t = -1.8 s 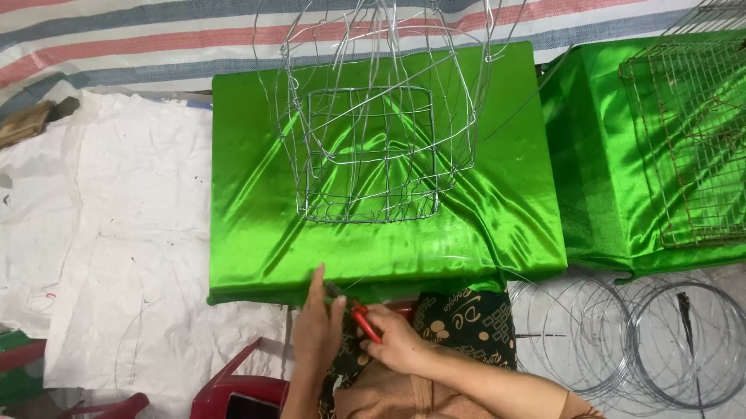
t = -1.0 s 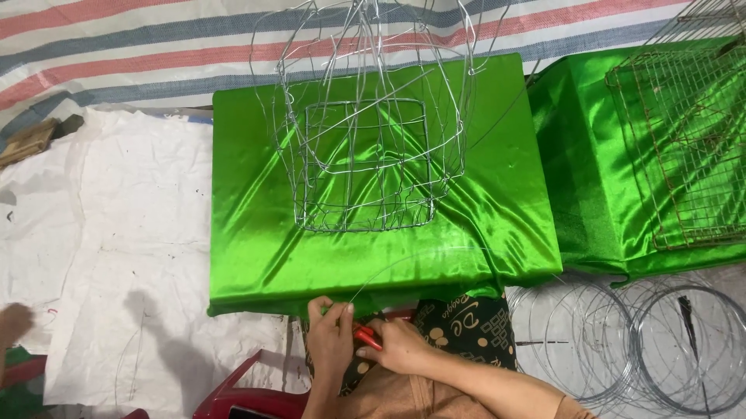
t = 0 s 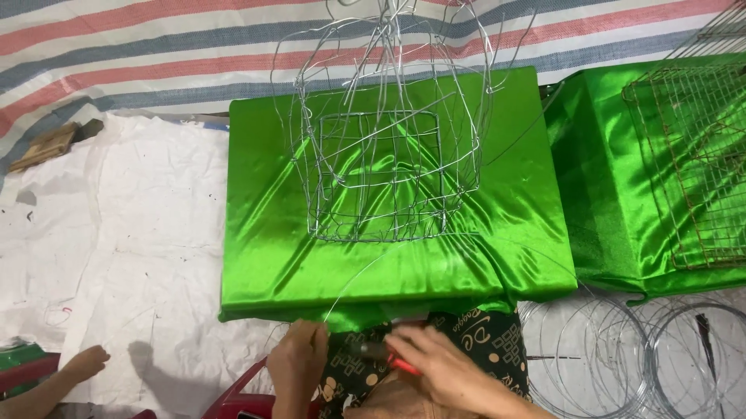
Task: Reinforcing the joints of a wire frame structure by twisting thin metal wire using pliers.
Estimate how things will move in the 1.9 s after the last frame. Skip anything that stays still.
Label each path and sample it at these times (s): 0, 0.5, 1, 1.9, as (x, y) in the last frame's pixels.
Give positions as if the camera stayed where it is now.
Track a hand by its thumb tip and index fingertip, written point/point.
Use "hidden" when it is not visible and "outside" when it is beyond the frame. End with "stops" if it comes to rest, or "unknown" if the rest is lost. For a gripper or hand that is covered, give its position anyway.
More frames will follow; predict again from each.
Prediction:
red-handled pliers: (394, 358) (449, 249) stops
thin wire strand: (390, 253) (362, 263) (340, 259) (304, 253)
left hand: (318, 325)/(319, 348) (299, 318)/(303, 322) (323, 316)/(326, 318) (301, 300)/(297, 294)
right hand: (410, 375)/(384, 341) (461, 268)/(449, 242) (453, 269)/(445, 246) (454, 267)/(449, 244)

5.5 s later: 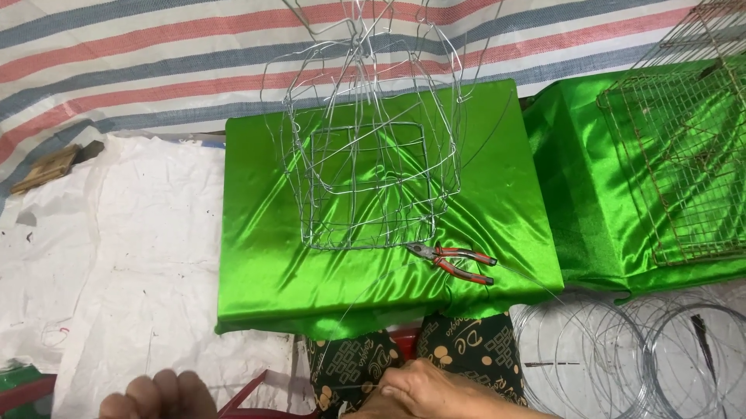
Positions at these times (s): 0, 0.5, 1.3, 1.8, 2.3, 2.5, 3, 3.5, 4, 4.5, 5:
red-handled pliers: (449, 260) (449, 260) (449, 260) (449, 260) (442, 253) (448, 262) (509, 225) (512, 231) stops
thin wire strand: hidden (260, 332) (169, 299) (157, 271) (144, 249) (138, 257) (324, 296) (469, 326) (550, 302) (552, 270) (569, 210)
right hand: (379, 391)/(387, 396) (368, 409)/(350, 389) (346, 398)/(366, 411) (413, 311)/(413, 294) (447, 272)/(455, 259) (456, 278)/(463, 262) (494, 260)/(504, 239) (501, 330)/(488, 326) (476, 311)/(470, 306) (462, 274)/(460, 273) (447, 253)/(443, 252)

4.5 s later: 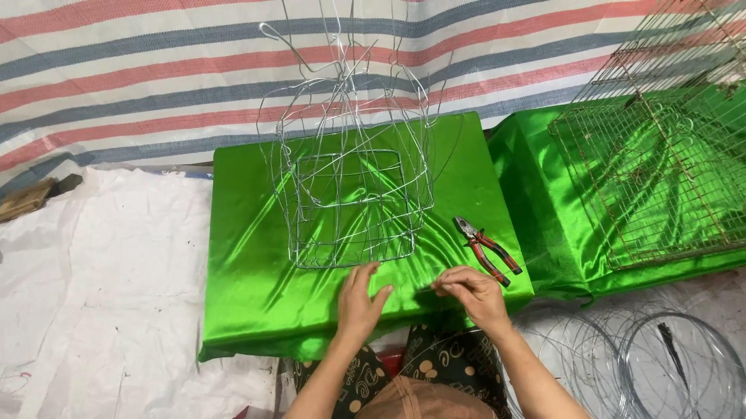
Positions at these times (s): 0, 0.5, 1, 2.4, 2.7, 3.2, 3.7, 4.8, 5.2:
silver wire cage frame: (350, 169) (353, 164) (350, 153) (336, 172) (338, 169) (338, 166) (341, 164) (332, 164) (332, 162)
thin wire strand: (519, 279) (530, 225) (476, 210) (426, 352) (412, 339) (411, 353) (386, 275) (384, 315) (289, 182)
left hand: (394, 293)/(385, 269) (392, 276)/(391, 243) (379, 253)/(382, 247) (380, 265)/(378, 265) (382, 264)/(377, 265) (379, 263)/(375, 266) (380, 263)/(374, 266) (370, 263)/(364, 262) (375, 267)/(366, 258)
right hand: (440, 287)/(438, 287) (426, 270)/(422, 268) (415, 262)/(410, 260) (400, 295)/(395, 290) (390, 301)/(386, 296) (394, 296)/(390, 296) (397, 277)/(385, 285) (375, 289)/(372, 288) (370, 266)/(368, 269)

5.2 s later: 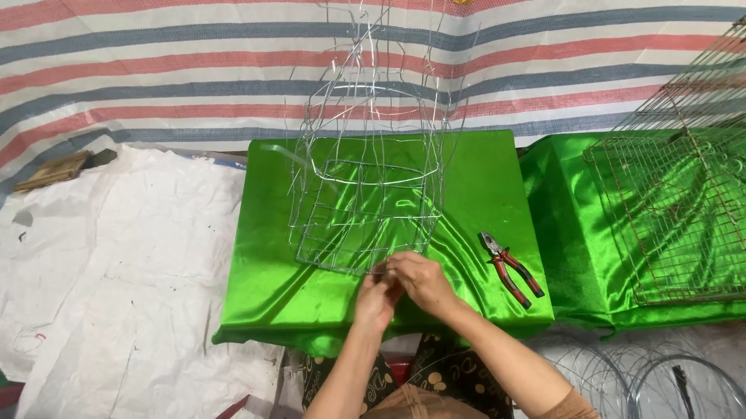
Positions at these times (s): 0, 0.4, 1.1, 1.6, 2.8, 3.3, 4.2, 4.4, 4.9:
silver wire cage frame: (367, 165) (369, 154) (386, 151) (371, 159) (375, 157) (373, 154) (370, 156) (380, 154) (371, 163)
thin wire strand: (321, 180) (344, 148) (353, 117) (375, 105) (286, 185) (477, 144) (506, 134) (480, 121) (467, 131)
left hand: (394, 273)/(386, 263) (405, 278)/(394, 257) (427, 271)/(415, 252) (400, 289)/(388, 267) (396, 285)/(391, 248) (401, 263)/(404, 249) (397, 274)/(407, 270) (403, 276)/(404, 265) (407, 265)/(407, 257)
right hand: (390, 271)/(388, 274) (397, 264)/(396, 265) (421, 246)/(419, 246) (415, 260)/(411, 250) (404, 273)/(389, 278) (439, 244)/(429, 244) (444, 246)/(435, 244) (429, 247)/(420, 246) (422, 246)/(411, 244)

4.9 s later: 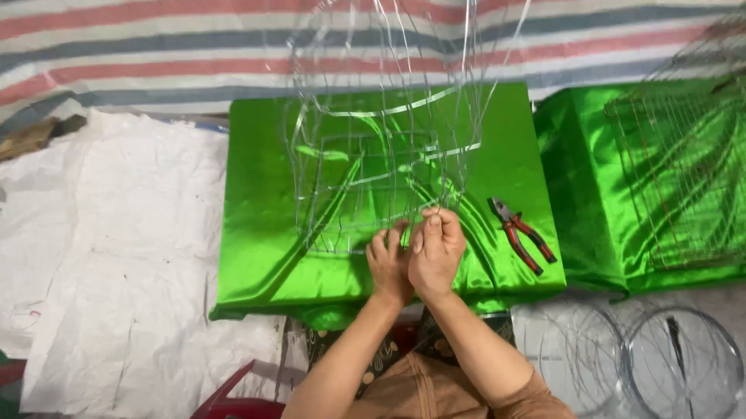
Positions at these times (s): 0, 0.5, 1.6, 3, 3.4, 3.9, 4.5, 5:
red-handled pliers: (516, 229) (516, 229) (516, 229) (520, 232) (488, 301) (458, 290) (464, 290) (460, 298)
silver wire cage frame: (380, 126) (397, 136) (338, 137) (390, 143) (390, 157) stops
thin wire strand: (495, 87) (524, 126) (364, 100) (338, 117) (346, 126) (362, 133) (365, 139) (360, 141)
left hand: (419, 238)/(420, 230) (434, 251)/(429, 246) (435, 250)/(439, 241) (436, 230)/(435, 237) (441, 233)/(435, 243) (444, 234)/(441, 242) (447, 238)/(441, 247) (438, 241)/(433, 254)
right hand: (439, 219)/(427, 218) (439, 238)/(435, 235) (431, 222)/(421, 218) (518, 252)/(529, 250) (486, 327)/(484, 320) (458, 329)/(443, 307) (463, 325)/(449, 302) (464, 332)/(464, 320)

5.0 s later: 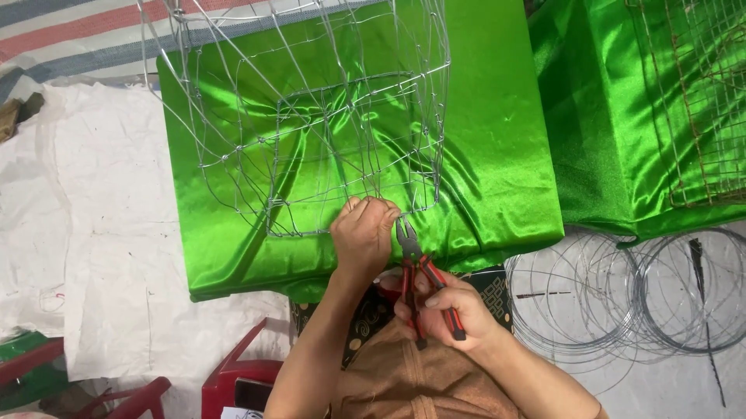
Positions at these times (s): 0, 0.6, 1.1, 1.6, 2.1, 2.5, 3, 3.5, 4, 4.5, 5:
red-handled pliers: (420, 274) (457, 253) (456, 207) (447, 207) (448, 233) (462, 198) (497, 195) stops
silver wire cage frame: (321, 114) (336, 113) (326, 112) (327, 114) (328, 111) (318, 104) (324, 103) (327, 103) (325, 106) (319, 123) (333, 108)
left hand: (393, 206)/(392, 219) (398, 204)/(395, 210) (384, 192)/(382, 198) (386, 188)/(386, 194) (390, 192)/(391, 198) (385, 188)/(389, 196) (394, 180)/(396, 184) (399, 186)/(396, 190) (403, 180)/(396, 188) (404, 212)/(405, 209) (405, 223)/(411, 222)
right hand: (428, 308)/(429, 293) (466, 267)/(470, 252) (470, 225)/(449, 188) (466, 217)/(456, 193) (456, 252)/(453, 226) (461, 233)/(472, 217) (400, 228)/(413, 197) (397, 189)/(410, 197) (409, 183)/(417, 195) (435, 229)/(433, 232) (418, 222)/(423, 200)

